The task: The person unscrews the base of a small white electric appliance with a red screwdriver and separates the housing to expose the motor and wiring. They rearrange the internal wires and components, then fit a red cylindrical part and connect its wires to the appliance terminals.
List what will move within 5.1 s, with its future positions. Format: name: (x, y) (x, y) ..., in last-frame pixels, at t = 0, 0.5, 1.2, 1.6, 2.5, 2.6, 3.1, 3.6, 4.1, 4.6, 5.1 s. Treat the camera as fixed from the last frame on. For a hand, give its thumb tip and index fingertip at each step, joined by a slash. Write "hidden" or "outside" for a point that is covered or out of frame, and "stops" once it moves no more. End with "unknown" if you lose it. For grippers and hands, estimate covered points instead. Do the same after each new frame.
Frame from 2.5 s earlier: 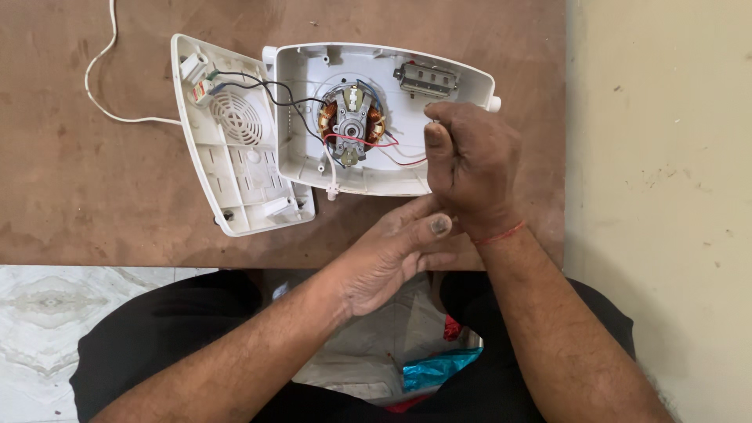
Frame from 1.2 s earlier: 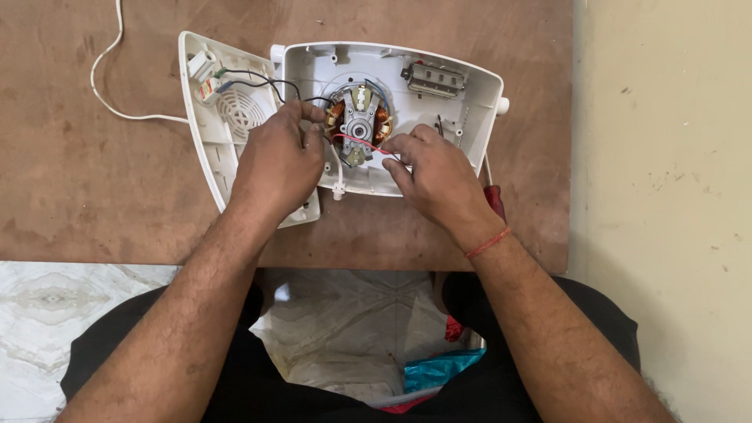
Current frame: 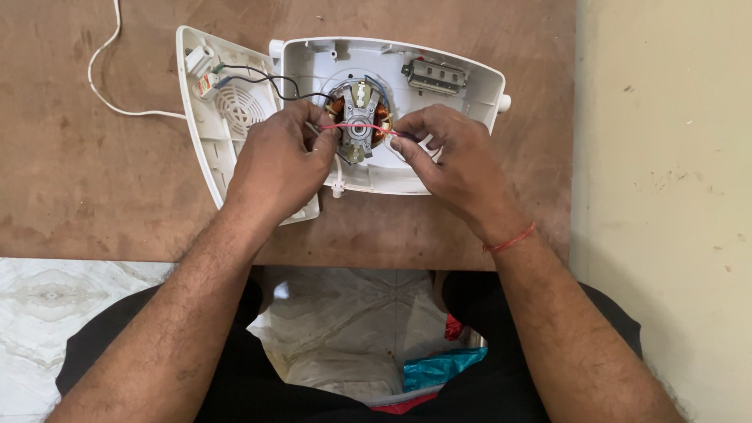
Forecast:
red wire with connector: (358, 125) (367, 104) (399, 170) (394, 158) (386, 113) (385, 113) (390, 117) (391, 116) stops
left hand: (330, 132)/(322, 128) (333, 122)/(325, 115) (390, 184)/(386, 180) (386, 173)/(381, 165) (309, 128)/(300, 129) (318, 142)/(308, 141) (326, 151)/(322, 145) (330, 156)/(328, 150) (334, 160)/(333, 153) stops
right hand: (396, 142)/(399, 129) (417, 115)/(415, 96) (403, 154)/(391, 142) (409, 137)/(404, 118) (426, 112)/(433, 57) (424, 111)/(434, 55) (422, 86)/(433, 44) (430, 82)/(433, 83) stops

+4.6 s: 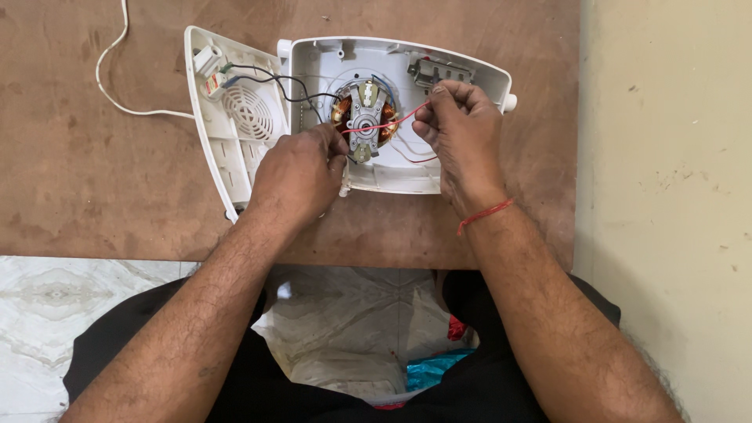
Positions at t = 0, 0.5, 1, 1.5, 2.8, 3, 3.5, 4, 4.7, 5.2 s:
red wire with connector: (399, 119) (400, 118) (401, 117) (384, 120) (318, 89) (316, 83) (330, 87) (381, 127) (319, 124) (311, 177)
thin red and white wire pair: (416, 157) (416, 157) (416, 157) (416, 157) (400, 159) (394, 162) (377, 199) (373, 190) (358, 146) (407, 179)
left hand: (340, 160)/(339, 153) (340, 161)/(340, 154) (341, 159)/(341, 153) (354, 150)/(335, 125) (326, 105)/(316, 128) (322, 93)/(312, 124) (337, 101)/(331, 125) (375, 142)/(368, 133) (324, 145)/(327, 145) (348, 261)/(356, 194)
right hand: (437, 88)/(436, 88) (438, 86)/(437, 85) (439, 84)/(438, 84) (415, 82)/(418, 68) (396, 165)/(404, 150) (383, 171)/(392, 152) (373, 179)/(362, 173) (367, 158)/(356, 164) (392, 136)/(382, 132) (436, 76)/(439, 64)

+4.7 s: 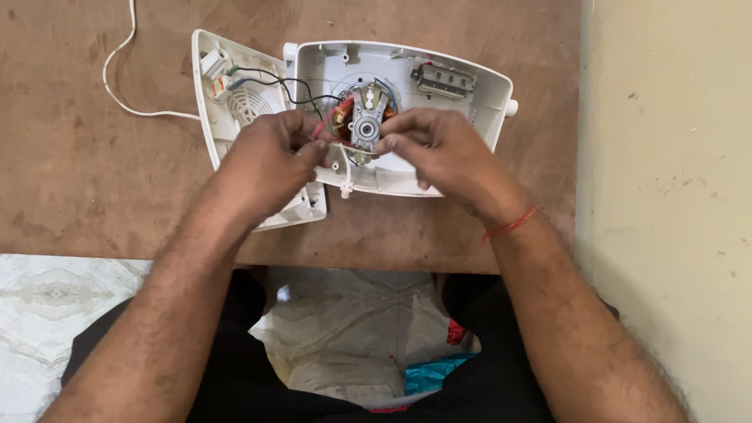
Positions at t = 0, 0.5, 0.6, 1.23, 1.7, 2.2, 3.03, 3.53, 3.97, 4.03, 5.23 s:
white appliance housing with motor: (399, 119) (397, 117) (399, 116) (409, 115) (435, 110) (450, 129) (398, 121) (375, 120) (372, 120) (373, 121) (391, 105)
white vented base cover: (248, 121) (248, 121) (248, 121) (278, 131) (283, 129) (304, 86) outside (448, 12) (448, 27) stops
red-handled screwdriver: (500, 205) (500, 205) (500, 205) (500, 205) (500, 205) (500, 205) (500, 205) (500, 205) (500, 205) (500, 205) (506, 184)
red wire with connector: (322, 127) (313, 180) (312, 179) (410, 125) stops
thin red and white wire pair: (360, 149) (353, 56) stops
left hand: (326, 148)/(329, 148) (348, 264)/(357, 198) (344, 257)/(351, 188) (274, 144)/(230, 82) (285, 133)/(238, 68) (274, 94)/(271, 93) outside (400, 22)/outside unknown
right hand: (393, 140)/(384, 136) (438, 82)/(441, 70) (437, 77)/(443, 64) (399, 63)/(399, 48) (440, 56)/(439, 46) (482, 82)/(482, 77) (430, 158)/(429, 138) (397, 164)/(412, 145) (392, 168)/(408, 150) (389, 168)/(406, 149) (495, 177)/(522, 169)

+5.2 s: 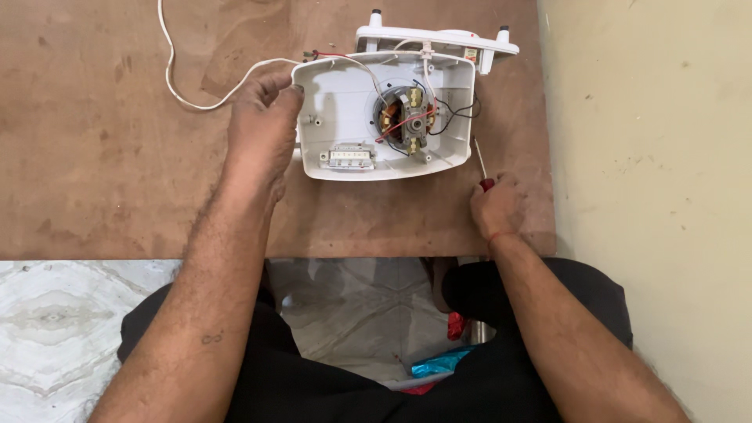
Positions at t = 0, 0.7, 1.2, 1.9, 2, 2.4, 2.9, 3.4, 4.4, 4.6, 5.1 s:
red-handled screwdriver: (488, 186) (487, 99) (358, 107) (318, 87) (316, 82) (318, 79) (311, 86) (313, 90) (324, 88) (321, 87) (330, 85)
left hand: (296, 90)/(301, 75) (296, 91)/(300, 84) (350, 114)/(353, 77) (323, 108)/(308, 64) (324, 109)/(311, 76) (327, 112)/(311, 74) (326, 122)/(308, 74) (327, 120)/(312, 72) (322, 123)/(307, 74) stops
right hand: (474, 185)/(498, 177) (501, 106)/(488, 96) (363, 114)/(395, 93) (340, 119)/(346, 59) (341, 131)/(332, 69) (344, 142)/(332, 80) (342, 145)/(336, 83) (342, 146)/(336, 81) (336, 148)/(333, 83) stops

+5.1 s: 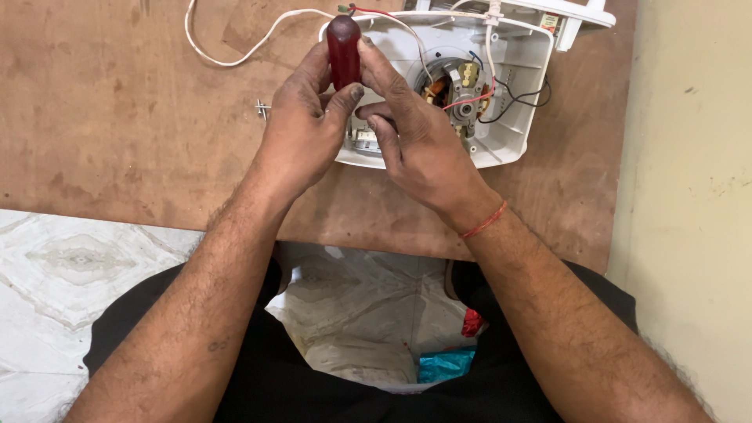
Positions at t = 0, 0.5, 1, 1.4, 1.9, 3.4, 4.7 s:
red-handled screwdriver: (345, 78) (348, 76) (350, 78) (358, 88) (371, 104) (362, 100) (354, 100)
left hand: (356, 89)/(347, 33) (356, 90)/(356, 53) (361, 90)/(351, 44) (376, 96)/(354, 74) (385, 109)/(359, 106) (367, 114)/(374, 82) (374, 98)/(341, 92)
right hand: (370, 120)/(369, 42) (378, 113)/(370, 50) (383, 102)/(382, 39) (378, 101)/(387, 37) (361, 106)/(382, 68) (370, 98)/(365, 68) (357, 107)/(359, 65)

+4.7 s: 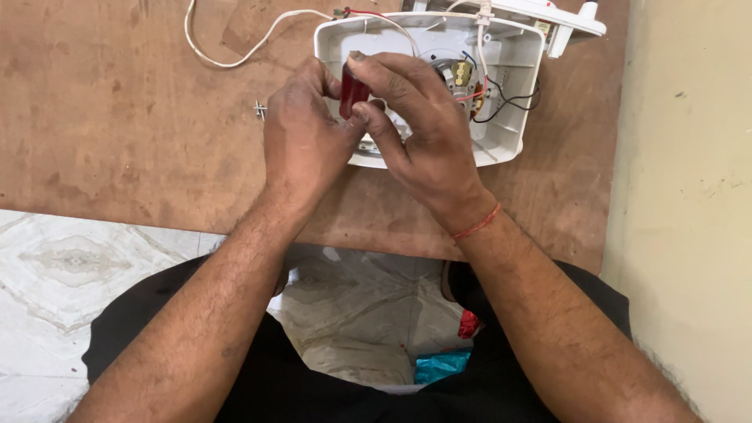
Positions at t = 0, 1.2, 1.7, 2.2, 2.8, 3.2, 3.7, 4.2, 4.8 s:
red-handled screwdriver: (351, 102) (353, 105) (356, 96) (362, 96) (359, 96) (351, 95) (361, 95) (359, 97) (366, 94)
left hand: (372, 101)/(339, 94) (379, 99)/(351, 91) (365, 113)/(361, 82) (370, 109)/(381, 72) (373, 106)/(373, 67) (368, 101)/(340, 82) (376, 110)/(372, 60) (369, 112)/(354, 88) (368, 111)/(362, 75)
right hand: (355, 109)/(357, 68) (356, 99)/(369, 80) (368, 91)/(371, 69) (377, 89)/(375, 74) (372, 90)/(372, 73) (355, 103)/(368, 77) (369, 91)/(385, 73) (353, 107)/(375, 76) (358, 103)/(372, 71)

